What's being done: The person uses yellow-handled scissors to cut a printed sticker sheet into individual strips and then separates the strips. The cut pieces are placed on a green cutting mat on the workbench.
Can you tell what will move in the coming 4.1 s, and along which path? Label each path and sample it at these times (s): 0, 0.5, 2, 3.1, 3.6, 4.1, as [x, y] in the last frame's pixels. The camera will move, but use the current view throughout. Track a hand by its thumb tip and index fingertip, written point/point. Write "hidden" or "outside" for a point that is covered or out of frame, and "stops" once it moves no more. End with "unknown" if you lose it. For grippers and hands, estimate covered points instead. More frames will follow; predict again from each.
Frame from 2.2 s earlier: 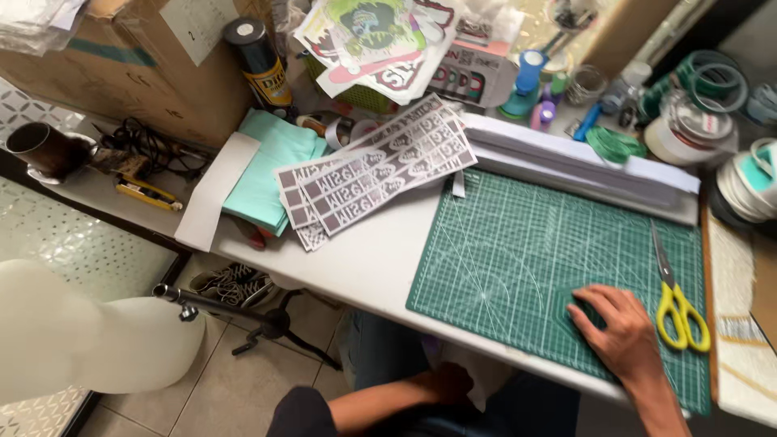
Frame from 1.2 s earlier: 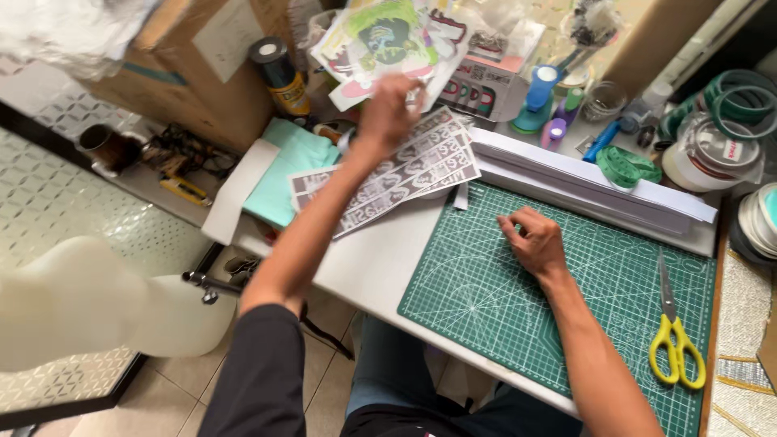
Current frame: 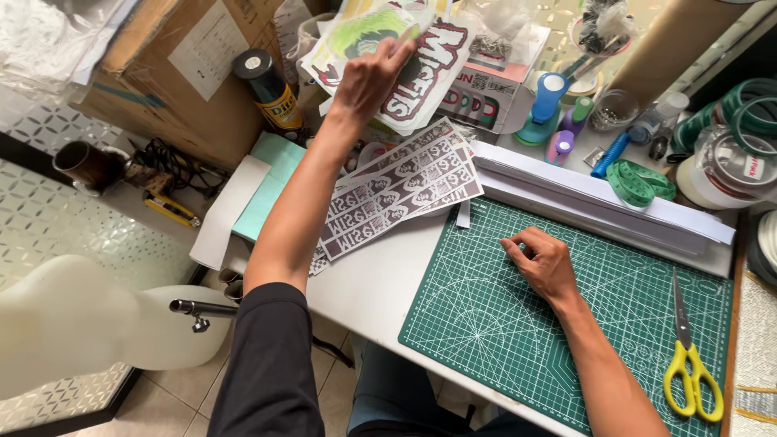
bunch of colorful printed cutouts: [368, 42] [378, 57] [379, 48] stops
left hand: [388, 48]/[399, 36] [430, 106]/[411, 97] [367, 93]/[372, 90] [410, 98]/[400, 69] [556, 236]/[537, 265] [566, 233]/[552, 251]
right hand: [503, 242]/[508, 247] [503, 242]/[507, 248] [503, 241]/[507, 247] [494, 244]/[503, 251] [567, 232]/[560, 243] [574, 217]/[567, 237]

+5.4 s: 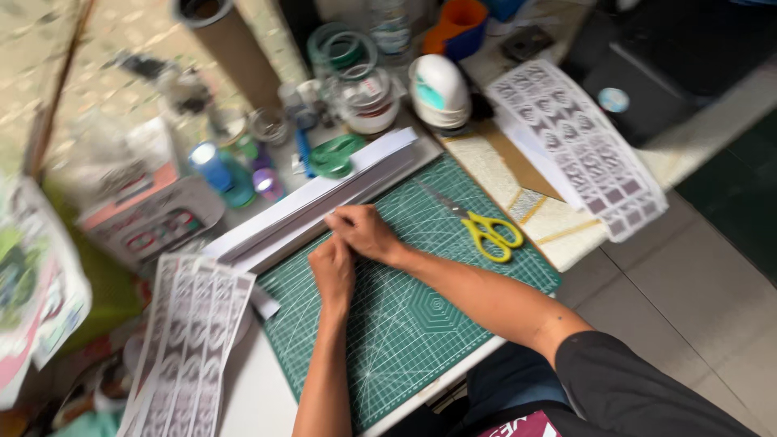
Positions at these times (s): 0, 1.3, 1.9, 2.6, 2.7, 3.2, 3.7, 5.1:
gray printed sticker sheet: [200, 358] [200, 358] [200, 358] [200, 358] [200, 358] [200, 358] [200, 358] outside
gray printed sticker sheet: [158, 340] [158, 340] [158, 340] [158, 340] [158, 340] [158, 340] [158, 340] outside
stack of red-and-gray sticker sheets: [154, 306] [154, 306] [154, 306] [154, 306] [154, 306] [154, 306] [154, 306] outside
left hand: [337, 230]/[348, 254] [345, 218]/[356, 235] [344, 197]/[358, 206] [338, 192]/[353, 207] [336, 191]/[352, 205] [336, 196]/[354, 205] [346, 228]/[349, 237] [183, 375]/[180, 376]
right hand: [328, 216]/[346, 228] [335, 204]/[351, 216] [333, 183]/[348, 198] [331, 179]/[345, 199] [331, 178]/[344, 197] [331, 181]/[348, 197] [325, 222]/[340, 225] [347, 259]/[357, 254]

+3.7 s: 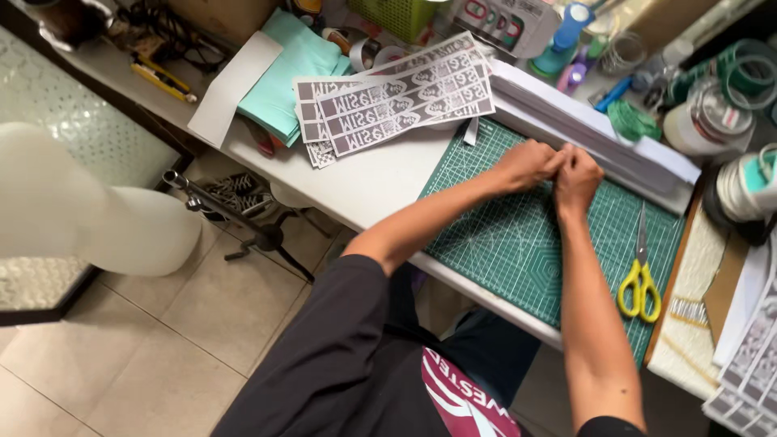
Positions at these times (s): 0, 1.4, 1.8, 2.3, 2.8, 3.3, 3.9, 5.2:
gray printed sticker sheet: [408, 107] [356, 108] [398, 104] [489, 144] [480, 177] [474, 186] [509, 186] [614, 208]
gray printed sticker sheet: [379, 83] [312, 103] [346, 101] [404, 122] [470, 146] [408, 133] [454, 172] [458, 184]
stack of red-and-gray sticker sheets: [413, 61] [333, 146] [423, 102] [393, 99] stops
left hand: [576, 155]/[558, 164] [397, 95]/[396, 94] [423, 101]/[418, 97] [482, 153]/[485, 145] [474, 195]/[479, 194] [469, 214]/[472, 208] [501, 195]/[479, 149] [435, 166]/[445, 130]
right hand: [566, 137]/[563, 152] [536, 172]/[541, 179] [648, 207]/[642, 201] [631, 274]/[642, 268] [624, 284]/[645, 275] [541, 218]/[564, 203] [558, 251]/[558, 245] [614, 299]/[619, 294]

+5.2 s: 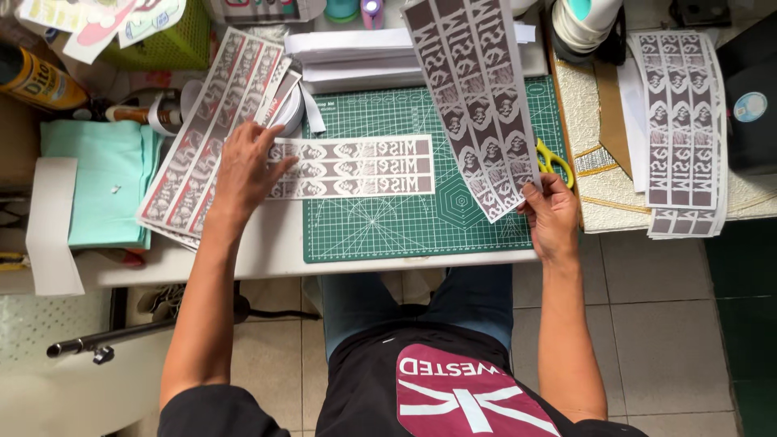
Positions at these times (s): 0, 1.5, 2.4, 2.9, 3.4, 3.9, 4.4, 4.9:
yellow-handled scissors: [546, 155] [546, 155] [546, 155] [546, 155] [519, 155] [481, 200] [461, 244] [443, 239]
gray printed sticker sheet: [480, 103] [494, 90] [416, 98] [393, 106] [387, 104] [390, 94] [397, 99] [397, 113]
gray printed sticker sheet: [334, 168] [31, 139] [191, 163] stops
left hand: [299, 166]/[285, 127] [20, 120]/outside [390, 161]/[402, 163] [405, 169]/[409, 161] [399, 172]/[403, 165] [401, 161]/[409, 157] [413, 165]/[409, 156] [421, 185]/[418, 174]
right hand: [526, 186]/[530, 179] [530, 178]/[537, 170] [455, 173]/[456, 164] [540, 183]/[550, 164] [515, 187]/[522, 174] [478, 243]/[476, 210] [470, 273]/[454, 258] [444, 272]/[435, 255]

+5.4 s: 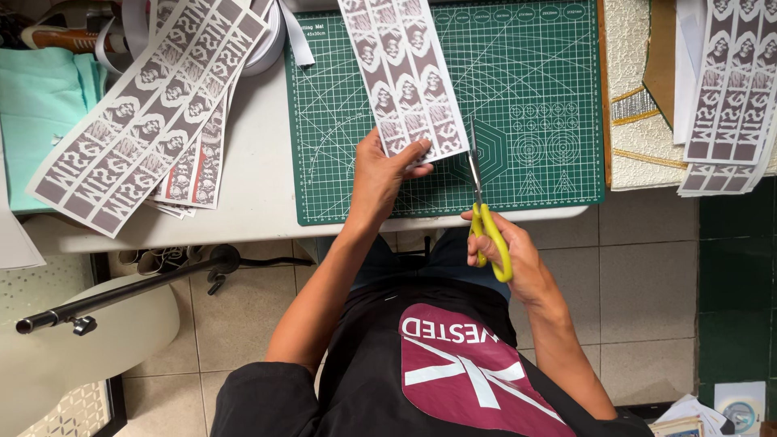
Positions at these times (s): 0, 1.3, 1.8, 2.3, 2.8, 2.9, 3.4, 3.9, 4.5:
yellow-handled scissors: [481, 210] [476, 204] [477, 204] [478, 202] [486, 197] [487, 197] [493, 195] [499, 192] [508, 183]
gray printed sticker sheet: [398, 51] [407, 54] [407, 54] [404, 55] [422, 65] [422, 65] [431, 75] [439, 82] [448, 90]
left hand: [425, 142]/[421, 128] [428, 150]/[423, 138] [428, 150]/[422, 139] [427, 150]/[422, 138] [436, 162]/[431, 151] [436, 162]/[431, 151] [443, 171]/[438, 159] [448, 178]/[444, 165] [453, 183]/[448, 169]
right hand: [475, 239]/[460, 217] [473, 234]/[456, 215] [468, 232]/[457, 217] [464, 231]/[456, 217] [471, 226]/[461, 212] [469, 226]/[461, 212] [473, 223]/[465, 212] [476, 218]/[467, 216] [479, 209]/[471, 210]

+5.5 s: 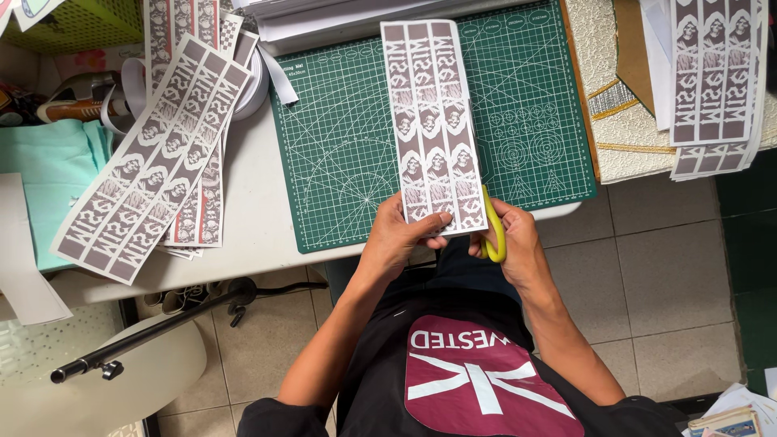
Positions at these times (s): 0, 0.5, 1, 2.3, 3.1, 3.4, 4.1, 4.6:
yellow-handled scissors: [486, 194] [490, 190] [492, 189] [493, 181] [497, 176] [497, 175] [498, 169] [500, 163]
gray printed sticker sheet: [433, 126] [443, 134] [445, 138] [449, 155] [455, 163] [457, 164] [458, 171] [460, 176]
left hand: [445, 214]/[441, 198] [450, 221]/[445, 206] [454, 228]/[449, 212] [456, 240]/[453, 225] [461, 249]/[458, 233] [463, 252]/[460, 236] [463, 259]/[461, 242] [464, 265]/[462, 248]
right hand: [474, 216]/[465, 207] [476, 212]/[469, 202] [478, 208]/[469, 197] [483, 199]/[471, 191] [482, 195]/[472, 186] [483, 195]/[471, 185] [486, 187]/[474, 179] [488, 179]/[475, 175]

